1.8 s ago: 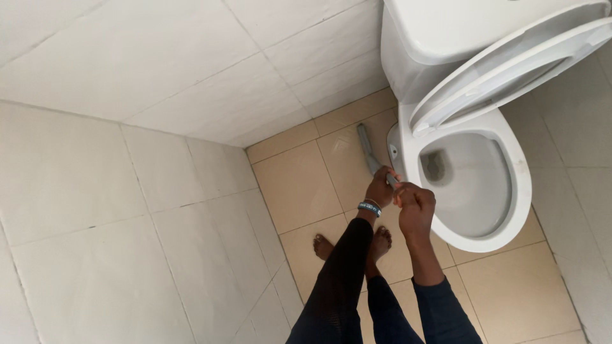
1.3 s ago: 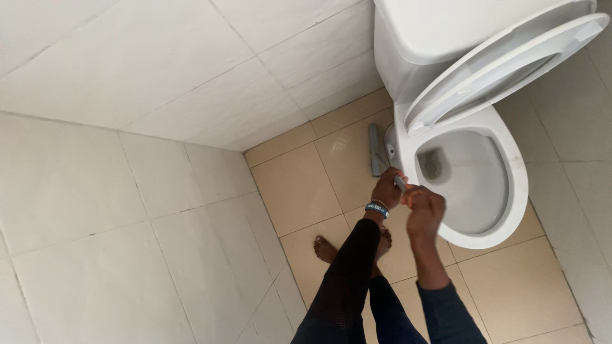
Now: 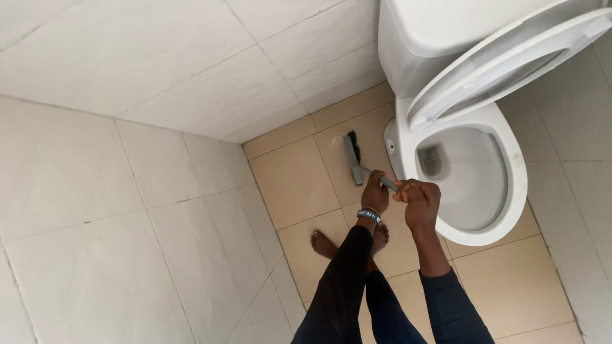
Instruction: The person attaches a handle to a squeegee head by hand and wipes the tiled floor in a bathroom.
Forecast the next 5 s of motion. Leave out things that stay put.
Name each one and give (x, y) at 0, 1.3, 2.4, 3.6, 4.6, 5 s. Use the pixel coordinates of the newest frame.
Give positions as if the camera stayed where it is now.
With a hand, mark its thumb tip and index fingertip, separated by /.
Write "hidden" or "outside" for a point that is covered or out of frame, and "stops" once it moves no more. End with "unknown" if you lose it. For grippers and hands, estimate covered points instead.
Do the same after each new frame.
grey long-handled floor brush: (356, 165) (363, 138) (357, 143) (308, 155) (281, 167) (272, 183)
left hand: (384, 185)/(384, 175) (384, 157)/(383, 149) (386, 173)/(379, 166) (339, 174)/(332, 169) (315, 177)/(310, 174) (308, 187)/(303, 180)
right hand: (409, 189)/(404, 202) (396, 154)/(387, 161) (387, 184)/(378, 181) (327, 180)/(320, 182) (303, 189)/(301, 193) (302, 186)/(304, 199)

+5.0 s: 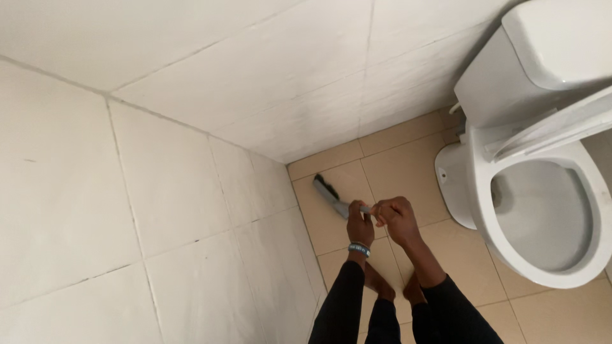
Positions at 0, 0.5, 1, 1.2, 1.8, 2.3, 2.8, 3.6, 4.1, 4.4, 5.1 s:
grey long-handled floor brush: (338, 204) (337, 194) (330, 193) (331, 214) (345, 228) (363, 235) (372, 242) (368, 254) (377, 276) (392, 265) (415, 277)
left hand: (367, 209)/(363, 202) (368, 206)/(356, 199) (358, 202)/(354, 201) (364, 211)/(360, 212) (379, 219)/(374, 224) (394, 229)/(385, 233) (400, 238)/(393, 242) (389, 259)/(382, 256) (403, 273)/(394, 270) (416, 268)/(405, 264) (447, 279)/(437, 276)
right hand: (381, 208)/(384, 222) (365, 222)/(364, 225) (366, 228)/(369, 229) (376, 228)/(383, 232) (400, 247)/(404, 249) (409, 269)/(417, 266) (417, 278)/(422, 278) (397, 308)/(398, 307) (415, 317)/(422, 314) (431, 327)/(440, 325) (477, 329)/(487, 325)

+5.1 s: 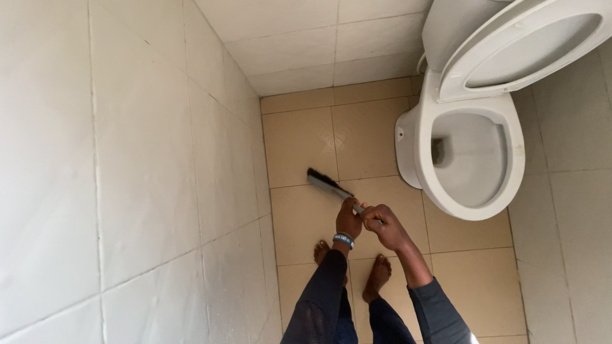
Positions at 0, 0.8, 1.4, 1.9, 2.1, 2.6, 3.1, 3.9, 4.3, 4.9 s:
grey long-handled floor brush: (335, 189) (392, 206) (414, 210) (406, 218) (403, 221) (390, 227) (387, 232) (410, 225) (427, 239) (486, 269)
left hand: (364, 205)/(357, 203) (413, 219)/(410, 217) (436, 225)/(431, 226) (430, 232)/(424, 232) (430, 237)/(423, 235) (419, 244)/(414, 242) (422, 247)/(415, 245) (434, 254)/(432, 249) (457, 262)/(452, 260) (512, 288)/(509, 285)
right hand: (368, 224)/(377, 223) (442, 247)/(448, 247) (472, 263)/(477, 262) (462, 265)/(464, 266) (465, 267)/(468, 272) (452, 274)/(453, 279) (451, 278)/(451, 283) (450, 279)/(451, 284) (482, 299)/(488, 302) (573, 338)/(575, 342)

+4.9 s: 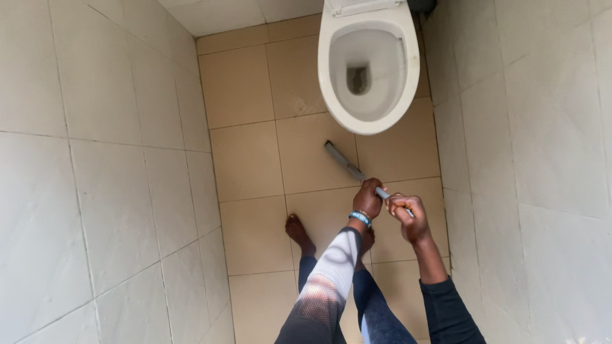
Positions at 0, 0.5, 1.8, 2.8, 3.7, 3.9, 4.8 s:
grey long-handled floor brush: (349, 167) (348, 185) (330, 186) (317, 195) (344, 166) (324, 179) (333, 175)
left hand: (382, 189)/(381, 187) (378, 206)/(379, 200) (359, 205)/(356, 204) (371, 198)/(369, 200) (391, 180)/(385, 186) (379, 181)/(372, 189) (373, 179)/(367, 182)
right hand: (395, 211)/(398, 216) (403, 223)/(404, 227) (364, 231)/(364, 236) (400, 221)/(392, 210) (393, 206)/(395, 204) (383, 201)/(386, 199) (384, 208)/(379, 196)

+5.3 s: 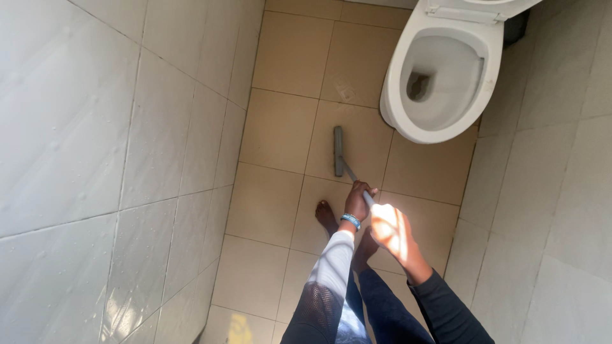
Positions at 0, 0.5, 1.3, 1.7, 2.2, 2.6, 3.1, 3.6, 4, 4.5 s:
grey long-handled floor brush: (340, 158) (333, 163) (300, 183) (330, 175) (384, 161) (379, 157) (373, 135) (362, 134) (337, 126) (333, 136)
left hand: (375, 192)/(368, 193) (367, 189)/(360, 192) (347, 200)/(342, 202) (369, 195)/(363, 198) (402, 192)/(392, 193) (382, 185)/(381, 179) (392, 170)/(386, 169) (388, 163)/(384, 162) (379, 160)/(372, 164) (380, 171)/(371, 174)
right hand: (371, 228)/(374, 212) (367, 231)/(367, 215) (360, 241)/(361, 234) (371, 236)/(374, 219) (382, 220)/(384, 218) (360, 203)/(360, 198) (373, 203)/(378, 195) (379, 191)/(383, 191) (383, 185)/(382, 172) (385, 193)/(389, 182)

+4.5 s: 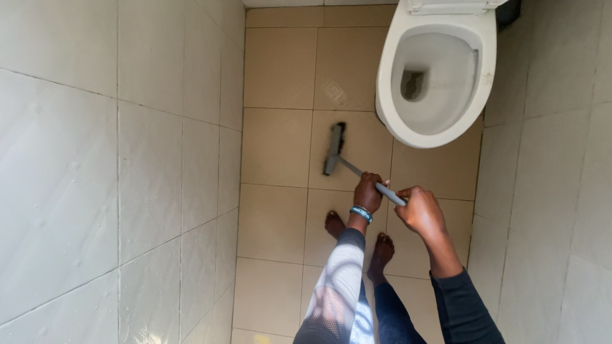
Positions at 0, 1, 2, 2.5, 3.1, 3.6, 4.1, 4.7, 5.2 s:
grey long-handled floor brush: (335, 155) (362, 163) (371, 184) (353, 181) (353, 188) (345, 182) (338, 181) (331, 180) (332, 154)
left hand: (389, 181)/(381, 185) (398, 194)/(392, 196) (407, 206)/(402, 212) (389, 198)/(388, 201) (387, 203)/(383, 208) (390, 205)/(384, 208) (386, 200)/(382, 200) (382, 204)/(380, 201) (386, 178)/(381, 181)
right hand: (398, 206)/(400, 193) (399, 223)/(404, 219) (414, 248)/(419, 242) (409, 241)/(409, 227) (394, 248)/(395, 234) (398, 245)/(401, 239) (401, 232)/(403, 218) (399, 237)/(399, 224) (402, 209)/(402, 196)

